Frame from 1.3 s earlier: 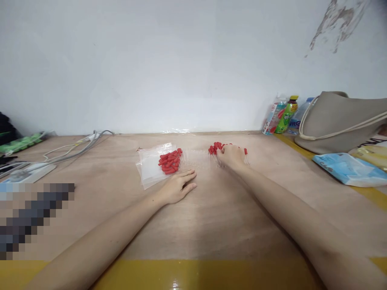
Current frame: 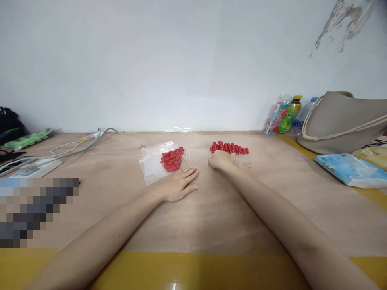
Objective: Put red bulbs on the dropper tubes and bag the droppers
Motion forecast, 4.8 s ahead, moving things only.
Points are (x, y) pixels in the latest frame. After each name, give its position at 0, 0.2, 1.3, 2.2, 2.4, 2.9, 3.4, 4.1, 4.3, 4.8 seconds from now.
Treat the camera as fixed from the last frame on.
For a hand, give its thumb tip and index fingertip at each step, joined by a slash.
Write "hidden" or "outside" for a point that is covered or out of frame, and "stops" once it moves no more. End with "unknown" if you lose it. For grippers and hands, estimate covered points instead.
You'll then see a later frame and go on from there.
clear glass dropper tube: hidden (211, 153) (208, 172) (207, 173) (206, 173) (206, 176) (206, 177) (207, 174) (206, 175) (206, 178)
left hand: (197, 188)/(200, 173) (192, 175)/(193, 168) (194, 179)/(197, 175) (198, 175)/(199, 175) (198, 175)/(198, 175) (199, 178)/(200, 179) (198, 180)/(199, 179) (200, 178)/(201, 173) (199, 177)/(200, 174) (201, 180)/(202, 178)
right hand: (212, 158)/(213, 161) (213, 155)/(216, 158) (217, 174)/(213, 173) (216, 175)/(210, 173) (216, 176)/(209, 173) (215, 177)/(208, 176) (214, 178)/(211, 180) (212, 177)/(208, 174) (213, 178)/(207, 176) (209, 179)/(206, 181)

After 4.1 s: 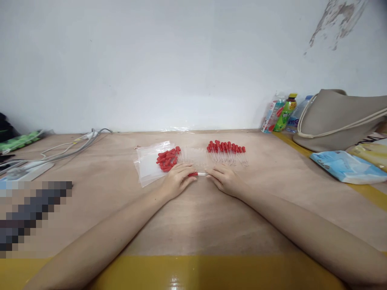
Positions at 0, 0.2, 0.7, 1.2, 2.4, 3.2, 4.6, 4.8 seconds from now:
red rubber bulb: (193, 174) (194, 175) (195, 178) (203, 163) (201, 153) (197, 158) hidden hidden
clear glass dropper tube: (203, 174) (203, 175) (203, 178) (213, 167) (208, 154) (206, 165) (201, 188) (201, 188)
clear glass dropper tube: hidden hidden hidden hidden hidden (213, 160) (209, 171) (206, 173)
left hand: (196, 178)/(198, 173) (195, 177)/(197, 175) (197, 181)/(199, 178) (194, 179)/(196, 171) (194, 182)/(200, 178) (178, 162)/(173, 160) (195, 177)/(195, 176) (195, 176)/(198, 171)
right hand: (209, 177)/(205, 174) (209, 178)/(204, 176) (206, 179)/(203, 181) (214, 167)/(215, 172) (204, 155)/(209, 155) (219, 165)/(220, 167) (218, 175)/(217, 175) (215, 178)/(214, 179)

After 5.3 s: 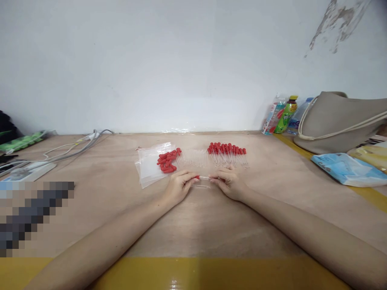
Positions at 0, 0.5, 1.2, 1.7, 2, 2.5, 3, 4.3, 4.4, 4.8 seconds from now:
red rubber bulb: hidden hidden hidden (213, 158) (226, 146) (225, 150) hidden hidden hidden hidden
clear glass dropper tube: (203, 187) (205, 186) (215, 172) (221, 163) hidden hidden hidden hidden hidden hidden
red rubber bulb: (196, 177) (196, 181) (195, 185) (186, 181) (187, 181) (188, 182) (189, 177) (205, 147) (207, 146) (214, 146)
clear glass dropper tube: (205, 178) (205, 180) (205, 185) (201, 183) (201, 185) (202, 185) (197, 180) (211, 154) (212, 153) hidden
left hand: (197, 178)/(201, 177) (199, 183)/(200, 181) (202, 188)/(203, 186) (195, 184)/(196, 178) (193, 182)/(194, 184) (194, 182)/(194, 184) (191, 177)/(193, 179) (186, 172)/(184, 169) stops
right hand: (212, 180)/(209, 179) (213, 180)/(209, 181) (209, 184)/(209, 187) (221, 163)/(223, 169) (224, 148)/(227, 154) (218, 150)/(225, 159) (198, 179)/(205, 181) (209, 158)/(211, 158) (209, 157)/(211, 156) (214, 152)/(219, 150)

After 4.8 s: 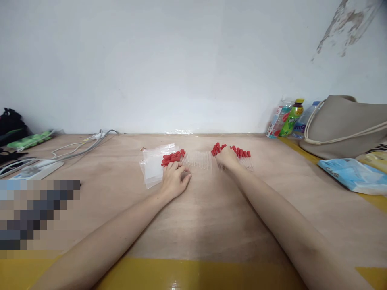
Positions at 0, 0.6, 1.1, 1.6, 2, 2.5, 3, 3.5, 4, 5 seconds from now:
red rubber bulb: hidden hidden hidden (181, 150) (192, 171) (196, 176) (199, 180) (198, 183) (199, 185) (211, 150)
clear glass dropper tube: hidden hidden (212, 157) (212, 169) (211, 171) (207, 176) (208, 180) (207, 183) (206, 185) hidden
left hand: (190, 175)/(189, 172) (190, 175)/(189, 172) (182, 153)/(180, 153) (184, 149)/(181, 148) (192, 174)/(193, 171) (199, 179)/(199, 175) (201, 181)/(203, 182) (202, 185)/(202, 184) (202, 187)/(203, 186) (194, 180)/(197, 173)
right hand: (218, 154)/(223, 152) (211, 162)/(214, 160) (214, 161)/(213, 161) (220, 173)/(216, 173) (219, 175)/(214, 172) (214, 181)/(210, 179) (214, 181)/(208, 180) (214, 183)/(212, 185) (210, 184)/(211, 187) (211, 155)/(215, 158)

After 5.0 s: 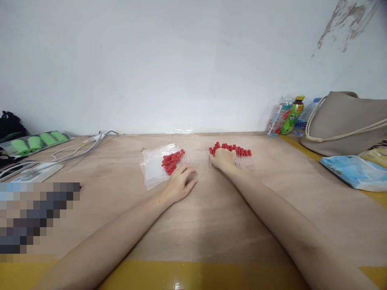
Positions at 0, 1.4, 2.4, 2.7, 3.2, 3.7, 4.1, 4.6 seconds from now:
red rubber bulb: hidden hidden (194, 170) (194, 181) (193, 175) (193, 175) stops
left hand: (195, 180)/(198, 173) (184, 149)/(182, 149) (193, 170)/(197, 167) (194, 187)/(196, 179) (195, 176)/(196, 176) (197, 177)/(198, 175) stops
right hand: (212, 154)/(216, 157) (215, 179)/(218, 181) (213, 174)/(213, 173) (214, 177)/(213, 174) (214, 176)/(213, 177) (213, 179)/(210, 180) (213, 182)/(209, 183) (215, 177)/(211, 177)

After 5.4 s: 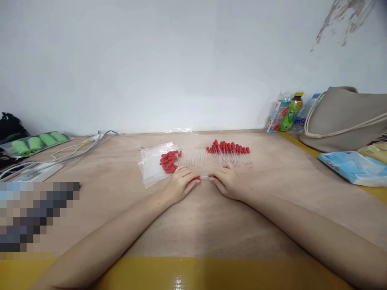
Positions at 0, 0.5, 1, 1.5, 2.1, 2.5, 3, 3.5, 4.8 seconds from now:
red rubber bulb: (196, 178) (196, 179) (196, 182) (197, 177) (215, 143) (215, 144) (214, 145) hidden hidden
clear glass dropper tube: hidden hidden hidden hidden hidden hidden hidden (205, 159) (213, 166)
left hand: (199, 181)/(200, 178) (199, 181)/(200, 180) (200, 185)/(201, 184) (197, 179)/(200, 172) (195, 180)/(198, 173) (195, 180)/(199, 175) (195, 180)/(198, 177) (194, 179)/(194, 177) (193, 162)/(191, 163)
right hand: (211, 179)/(209, 179) (211, 180)/(206, 180) (209, 183)/(208, 186) (208, 179)/(212, 182) (211, 153)/(213, 153) (213, 147)/(219, 149) (216, 149)/(218, 151) (207, 157)/(209, 156) (220, 172)/(217, 170)

